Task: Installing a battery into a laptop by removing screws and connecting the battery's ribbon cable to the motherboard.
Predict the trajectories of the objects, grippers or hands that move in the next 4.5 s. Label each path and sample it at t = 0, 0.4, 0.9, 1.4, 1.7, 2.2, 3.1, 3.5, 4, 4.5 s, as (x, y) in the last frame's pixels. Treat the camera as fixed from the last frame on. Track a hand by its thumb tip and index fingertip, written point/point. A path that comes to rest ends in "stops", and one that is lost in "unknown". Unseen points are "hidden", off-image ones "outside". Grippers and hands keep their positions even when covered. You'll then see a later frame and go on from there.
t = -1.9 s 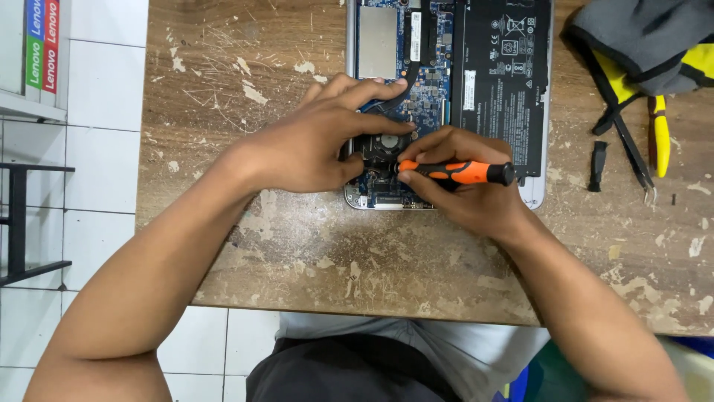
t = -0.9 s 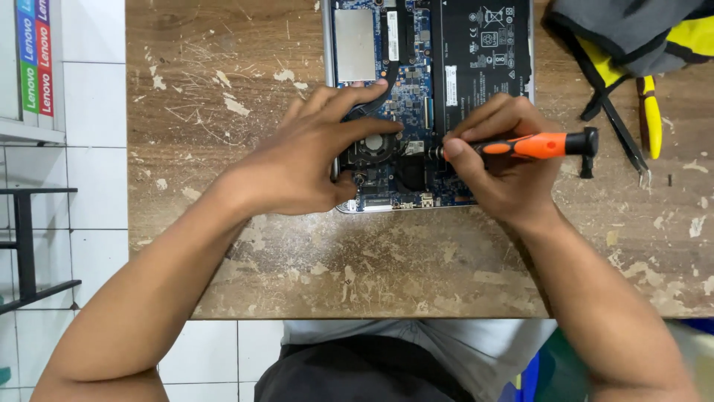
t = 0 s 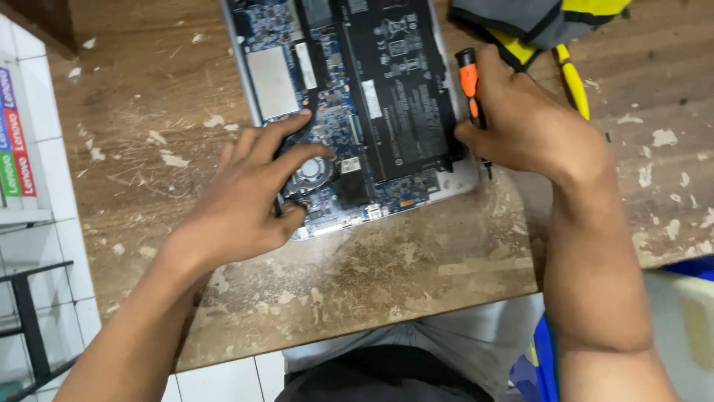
orange and black screwdriver: (474, 103) (480, 112) (478, 119) (475, 126) stops
left hand: (293, 214)/(331, 156) (296, 202)/(324, 171) (321, 188)/(327, 168) (346, 189)/(330, 170) (341, 192)/(331, 181) (336, 192)/(333, 185) (334, 188)/(333, 188) (337, 188)/(332, 189) (330, 189)/(325, 174) (335, 194)/(324, 176)
right hand: (467, 128)/(485, 89) (471, 142)/(495, 104) (404, 129)/(407, 117) (350, 183)/(340, 175) (350, 186)/(342, 176) (350, 189)/(336, 173) (341, 190)/(340, 184) (337, 190)/(330, 170) (340, 191)/(332, 181) (351, 196)/(335, 181)

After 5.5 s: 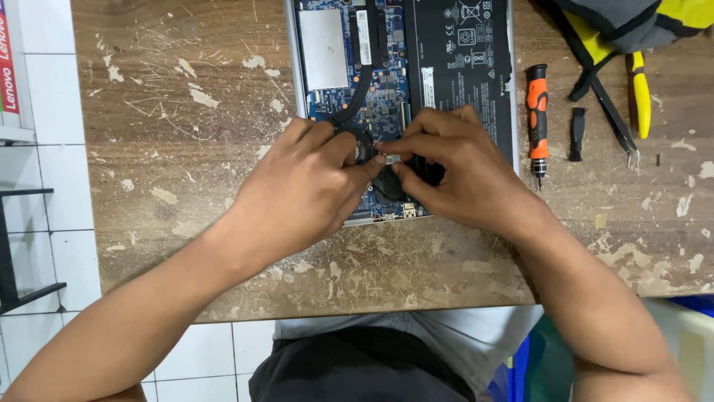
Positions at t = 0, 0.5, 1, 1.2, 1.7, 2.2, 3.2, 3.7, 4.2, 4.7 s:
left hand: (373, 178)/(370, 167) (369, 179)/(374, 168) (360, 186)/(377, 166) (362, 188)/(378, 166) (363, 189)/(378, 163) (365, 186)/(376, 162) (360, 178)/(380, 160) (359, 183)/(377, 165) stops
right hand: (396, 166)/(377, 147) (402, 174)/(392, 166) (398, 158)/(376, 143) (397, 157)/(377, 144) (399, 157)/(374, 143) (397, 158)/(377, 142) (399, 157)/(379, 147) (399, 157)/(379, 146) (385, 144)/(383, 139) (383, 143)/(386, 141)

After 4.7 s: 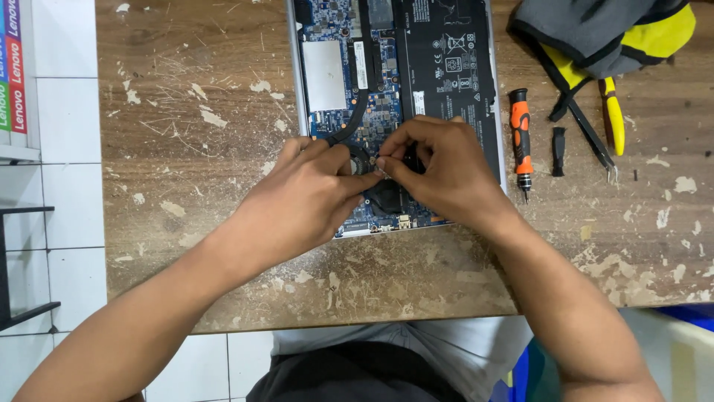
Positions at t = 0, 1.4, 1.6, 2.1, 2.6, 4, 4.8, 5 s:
left hand: (357, 200)/(377, 179) (356, 194)/(379, 175) (355, 193)/(376, 174) (357, 194)/(377, 171) (358, 200)/(377, 178) (332, 198)/(378, 170) (346, 195)/(383, 166) (358, 197)/(377, 174)

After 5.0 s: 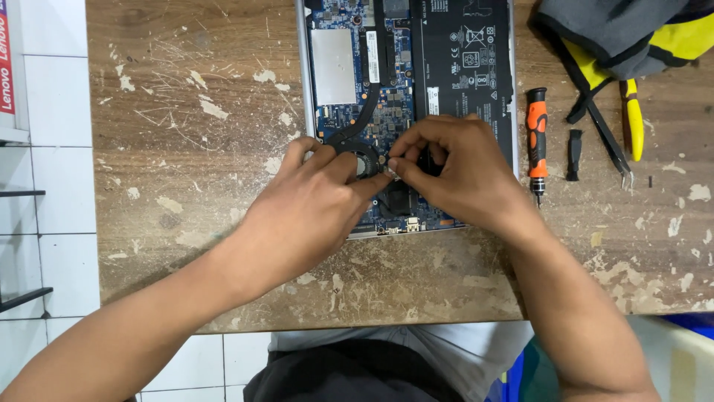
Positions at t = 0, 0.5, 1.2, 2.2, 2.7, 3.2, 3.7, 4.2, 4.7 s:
left hand: (365, 199)/(385, 174) (352, 196)/(382, 179) (347, 198)/(385, 177) (350, 207)/(384, 178) (358, 207)/(386, 178) (358, 203)/(383, 180) stops
right hand: (394, 165)/(391, 162) (392, 167)/(392, 168) (399, 167)/(395, 173) (395, 171)/(398, 173) (397, 168)/(400, 175) (396, 160)/(396, 163) (401, 174)/(386, 166) stops

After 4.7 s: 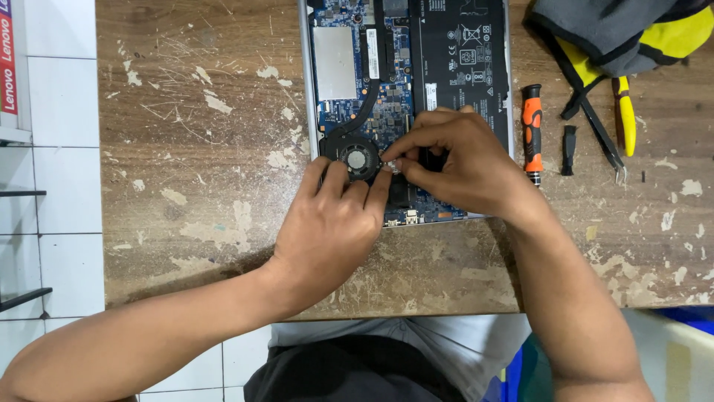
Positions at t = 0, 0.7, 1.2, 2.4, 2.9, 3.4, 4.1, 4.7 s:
right hand: (399, 164)/(382, 157) (400, 165)/(384, 159) (394, 159)/(393, 158) (396, 156)/(399, 159) (393, 158)/(397, 157) (394, 160)/(396, 158) (390, 160)/(397, 161) (392, 162)/(400, 167)

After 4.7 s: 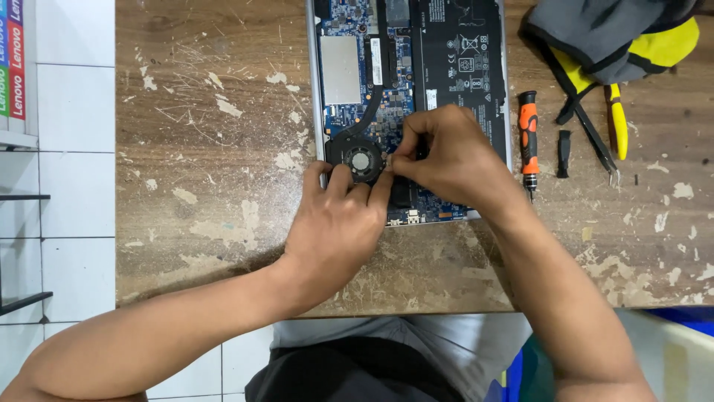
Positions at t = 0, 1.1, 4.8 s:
left hand: (362, 197)/(384, 172) (357, 195)/(385, 174) outside/(386, 1)
right hand: (393, 164)/(401, 169) (401, 166)/(403, 159) (396, 169)/(386, 163)

